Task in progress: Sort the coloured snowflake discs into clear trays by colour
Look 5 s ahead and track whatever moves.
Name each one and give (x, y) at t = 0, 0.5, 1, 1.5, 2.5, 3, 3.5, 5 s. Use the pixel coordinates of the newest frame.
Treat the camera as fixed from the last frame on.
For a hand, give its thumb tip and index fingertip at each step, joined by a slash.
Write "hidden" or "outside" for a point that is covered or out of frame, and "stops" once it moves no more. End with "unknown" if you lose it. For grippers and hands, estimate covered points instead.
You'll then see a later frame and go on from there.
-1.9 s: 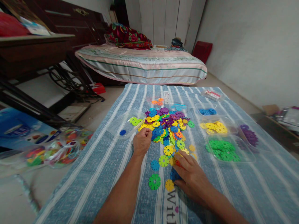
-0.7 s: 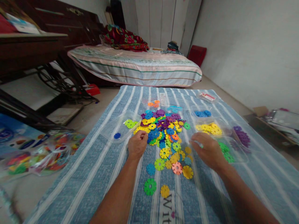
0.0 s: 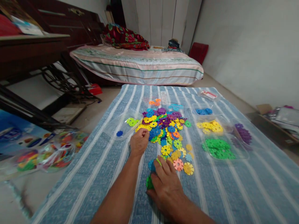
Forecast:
green snowflake disc: (150, 182) (151, 174) hidden hidden hidden hidden hidden hidden
light blue snowflake disc: (151, 165) (151, 165) (151, 165) (151, 165) (152, 166) (154, 164) (177, 103) hidden
yellow snowflake disc: (166, 150) (166, 150) (166, 150) (166, 150) (166, 150) (166, 150) (166, 150) (173, 156)
left hand: (148, 132)/(148, 132) (148, 131)/(148, 132) (148, 132)/(148, 133) (148, 132)/(148, 133) (149, 134)/(149, 134) (149, 134)/(148, 134) (148, 134)/(149, 134) (172, 156)/(168, 157)
right hand: (146, 191)/(150, 178) (154, 178)/(151, 178) (224, 144)/(224, 145) (177, 168)/(172, 165) (153, 171)/(154, 162) (155, 165)/(155, 165) (179, 99)/(181, 99) (179, 157)/(176, 153)

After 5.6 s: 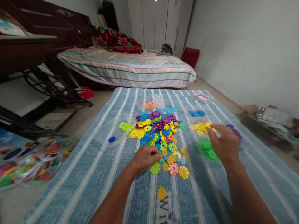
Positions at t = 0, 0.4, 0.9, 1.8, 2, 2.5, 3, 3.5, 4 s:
yellow snowflake disc: (184, 172) (183, 172) (184, 172) (204, 135) hidden hidden hidden hidden hidden
lime green snowflake disc: (155, 168) (156, 169) (154, 171) (153, 157) (140, 150) (111, 134) (120, 128) hidden hidden
left hand: (161, 156)/(157, 161) (156, 169)/(153, 167) (156, 172)/(152, 167) (155, 156)/(150, 160) (140, 138)/(139, 141) (114, 132)/(116, 129) (119, 130)/(120, 124) (128, 126)/(128, 124) (167, 169)/(162, 168)
right hand: (208, 129)/(208, 129) (186, 176)/(183, 173) (186, 176)/(184, 169) (199, 135)/(200, 132) (179, 155)/(177, 155) (181, 157)/(178, 157) (181, 156)/(179, 157) (182, 156)/(180, 156) (172, 163)/(173, 156)

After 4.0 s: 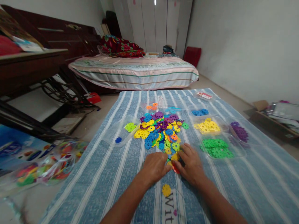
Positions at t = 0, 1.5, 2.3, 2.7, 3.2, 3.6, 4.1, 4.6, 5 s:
orange snowflake disc: (175, 168) (175, 168) (175, 168) (175, 168) (174, 164) (169, 167) (159, 116) hidden hidden
yellow snowflake disc: (175, 157) (207, 124) (206, 120) stops
left hand: (171, 166)/(166, 166) (168, 168)/(165, 170) (168, 166)/(167, 167) (168, 165)/(168, 167) (168, 169)/(172, 165) (170, 171)/(169, 173) (160, 153)/(160, 153) (153, 147)/(153, 148) (152, 146)/(153, 147)
right hand: (175, 161)/(176, 154) (202, 127)/(203, 123) (186, 148)/(183, 149) (180, 161)/(178, 157) (178, 169)/(174, 166) (174, 167)/(170, 169) (158, 116)/(162, 121) (161, 126)/(161, 128) (175, 151)/(177, 146)

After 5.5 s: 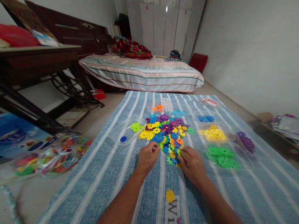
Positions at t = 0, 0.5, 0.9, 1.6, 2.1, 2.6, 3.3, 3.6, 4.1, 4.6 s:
lime green snowflake disc: (179, 152) (177, 152) (158, 128) hidden hidden hidden hidden hidden hidden hidden
blue snowflake disc: hidden hidden hidden hidden (180, 161) (203, 131) (210, 134) stops
blue snowflake disc: hidden hidden hidden hidden hidden (178, 160) (174, 160) (177, 161) (182, 161) (206, 133)
left hand: (158, 148)/(158, 149) (158, 148)/(159, 149) (158, 148)/(159, 149) (165, 153)/(165, 152) (170, 158)/(168, 157) (171, 158)/(172, 155) (172, 157)/(170, 157) (171, 157)/(169, 156) (170, 157)/(169, 155) (169, 156)/(169, 154)
right hand: (180, 157)/(179, 153) (180, 155)/(177, 155) (157, 128)/(158, 134) (177, 154)/(178, 149) (179, 165)/(177, 160) (205, 135)/(202, 133) (176, 163)/(174, 160) (177, 164)/(176, 157) (182, 160)/(178, 157) (194, 149)/(192, 148)

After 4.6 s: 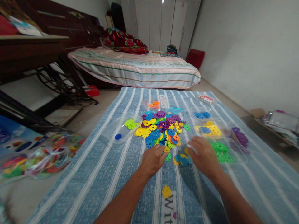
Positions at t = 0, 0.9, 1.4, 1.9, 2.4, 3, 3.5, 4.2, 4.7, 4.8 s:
light blue snowflake disc: (178, 158) (177, 158) (177, 160) (176, 159) (176, 156) (173, 107) hidden hidden hidden hidden
light blue snowflake disc: hidden hidden hidden hidden hidden (189, 160) (189, 158) (189, 156) (182, 102) hidden
right hand: (190, 146)/(188, 145) (181, 155)/(179, 156) (176, 164)/(177, 159) (178, 159)/(175, 159) (178, 157)/(175, 159) (173, 108)/(175, 111) (181, 140)/(182, 144) (194, 159)/(191, 163) (182, 102)/(184, 104) (180, 110)/(183, 113)

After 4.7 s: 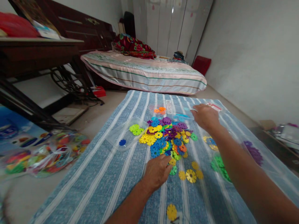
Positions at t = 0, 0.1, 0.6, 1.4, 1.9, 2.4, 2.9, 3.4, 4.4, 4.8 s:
blue snowflake disc: (215, 142) (215, 142) (215, 142) (215, 142) (216, 134) (217, 127) (218, 119) hidden hidden hidden
blue snowflake disc: (210, 141) (210, 141) (210, 141) (210, 141) (213, 134) (215, 127) (218, 119) hidden hidden hidden
yellow snowflake disc: (195, 166) (195, 166) (194, 165) (200, 165) (207, 136) hidden hidden hidden hidden hidden
yellow snowflake disc: (199, 174) (199, 174) (199, 174) (199, 174) (199, 174) (199, 174) (199, 174) (198, 172) (219, 139) hidden
right hand: (192, 111)/(194, 113) (190, 118)/(192, 122) (202, 173)/(193, 168) (202, 166)/(200, 168) (210, 138)/(216, 138) unknown

